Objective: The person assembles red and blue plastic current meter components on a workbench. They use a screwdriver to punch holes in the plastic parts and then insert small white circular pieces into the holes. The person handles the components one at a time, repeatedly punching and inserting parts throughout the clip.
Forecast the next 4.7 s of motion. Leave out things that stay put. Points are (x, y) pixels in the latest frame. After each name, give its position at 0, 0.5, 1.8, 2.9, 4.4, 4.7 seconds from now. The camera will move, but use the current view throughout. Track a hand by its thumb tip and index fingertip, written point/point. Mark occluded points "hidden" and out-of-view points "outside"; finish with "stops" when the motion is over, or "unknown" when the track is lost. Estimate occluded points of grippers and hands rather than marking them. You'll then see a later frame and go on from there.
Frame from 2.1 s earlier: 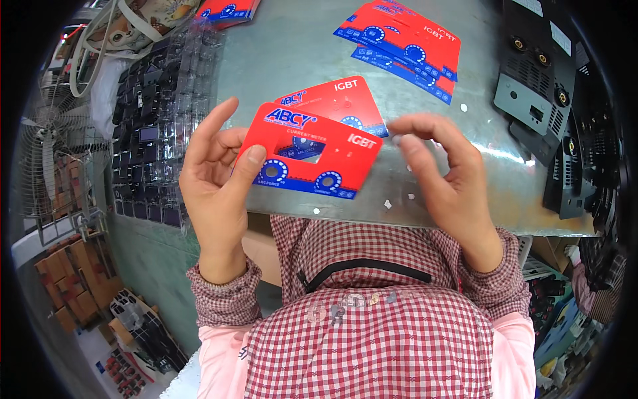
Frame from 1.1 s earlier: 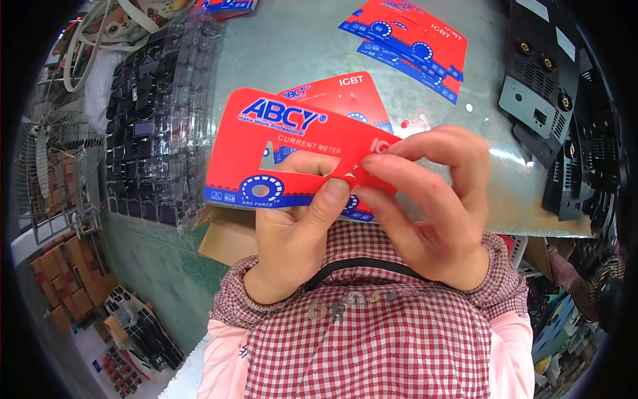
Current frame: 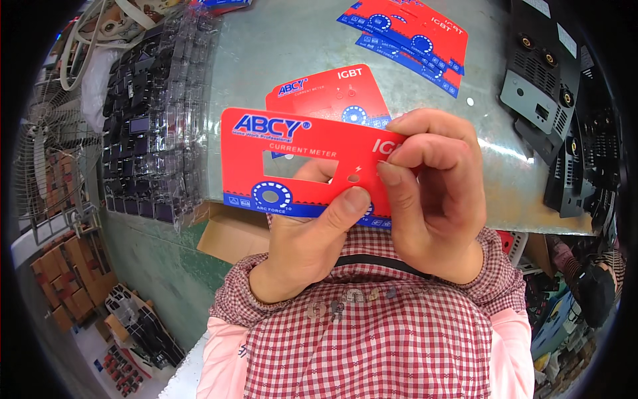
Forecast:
red and blue meter panel: (314, 168) (312, 164) (356, 125) (414, 47) stops
red and blue meter panel: (327, 102) (327, 102) (327, 102) (327, 102) (348, 150) (331, 144)
left hand: (352, 186)/(362, 150) (337, 186)/(354, 135) (412, 179)/(404, 120) (316, 144)/(305, 70) (294, 152)/(290, 125) (291, 172)/(279, 111)
right hand: (383, 163)/(400, 154) (389, 175)/(400, 164) (468, 144)/(464, 137) (451, 153)/(439, 133) (390, 159)/(383, 122) (395, 142)/(380, 117)

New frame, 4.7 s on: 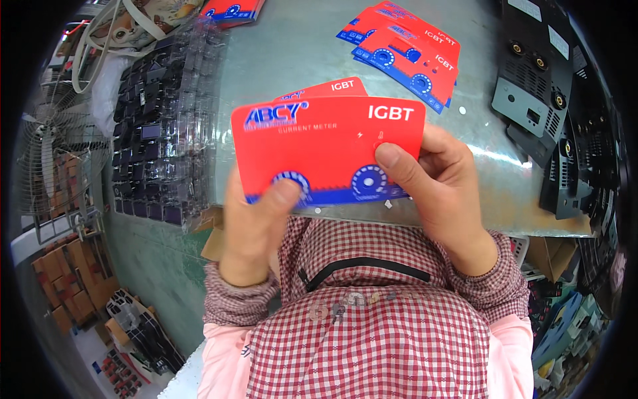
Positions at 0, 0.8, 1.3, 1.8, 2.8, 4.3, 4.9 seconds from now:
red and blue meter panel: (327, 152) (329, 169) (322, 190) (280, 216) (213, 259) (204, 253) (204, 257)
left hand: (292, 177)/(281, 123) (313, 178)/(329, 135) (285, 204)/(306, 192) (235, 218)/(253, 224) (211, 286)/(211, 254) (222, 271)/(217, 243) (223, 274)/(220, 244)
right hand: (385, 150)/(372, 127) (381, 173)/(371, 163) (361, 179)/(356, 175) (305, 212)/(302, 202) (213, 256)/(216, 250) (209, 252)/(204, 246) (208, 255)/(202, 249)

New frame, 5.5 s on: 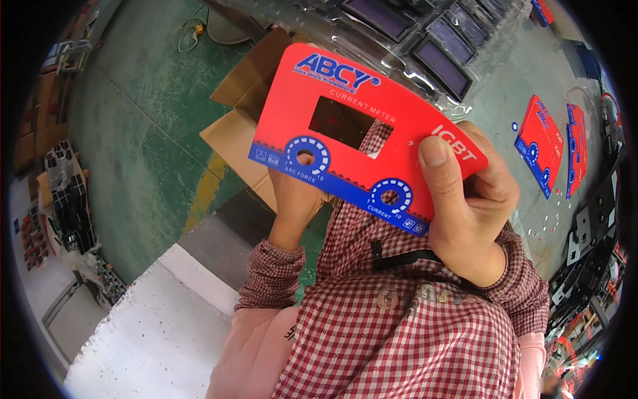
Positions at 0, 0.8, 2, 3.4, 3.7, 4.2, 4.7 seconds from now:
red and blue meter panel: (361, 138) (411, 161) (473, 171) (480, 192) (483, 194) (487, 168) (482, 179)
left hand: (328, 163)/(322, 147) (438, 198)/(450, 176) (515, 207)/(515, 190) (528, 215)/(534, 193) (529, 216)/(536, 200) (526, 207)/(527, 188) (538, 230)/(536, 192)
right hand: (427, 151)/(421, 146) (490, 189)/(487, 176) (521, 206)/(541, 206) (529, 216)/(551, 207) (534, 213)/(553, 207) (546, 210)/(557, 214) (549, 216)/(562, 215)

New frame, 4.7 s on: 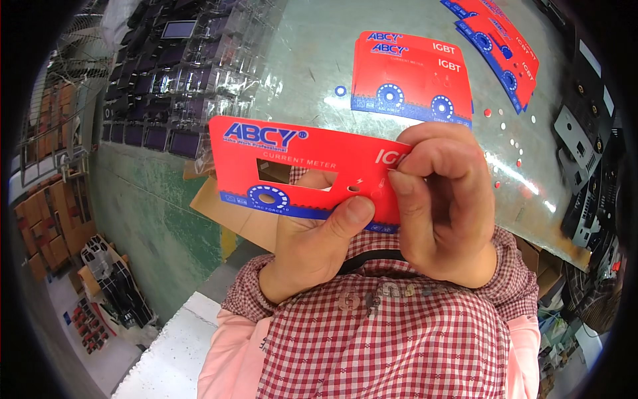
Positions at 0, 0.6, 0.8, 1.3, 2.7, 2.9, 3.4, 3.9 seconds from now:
red and blue meter panel: (309, 174) (303, 166) (305, 184) (344, 234) (496, 37) stops
left hand: (360, 202)/(365, 151) (348, 194)/(352, 152) (351, 206)/(351, 162) (374, 196)/(381, 174) (440, 107)/(451, 38) (414, 137)/(440, 55) (428, 127)/(447, 44) (437, 155)/(470, 76)
right hand: (397, 171)/(408, 159) (384, 193)/(404, 176) (388, 194)/(410, 173) (402, 193)/(425, 177) (509, 155)/(508, 160) (494, 153)/(496, 154) (498, 161)/(496, 145) (502, 142)/(501, 130)

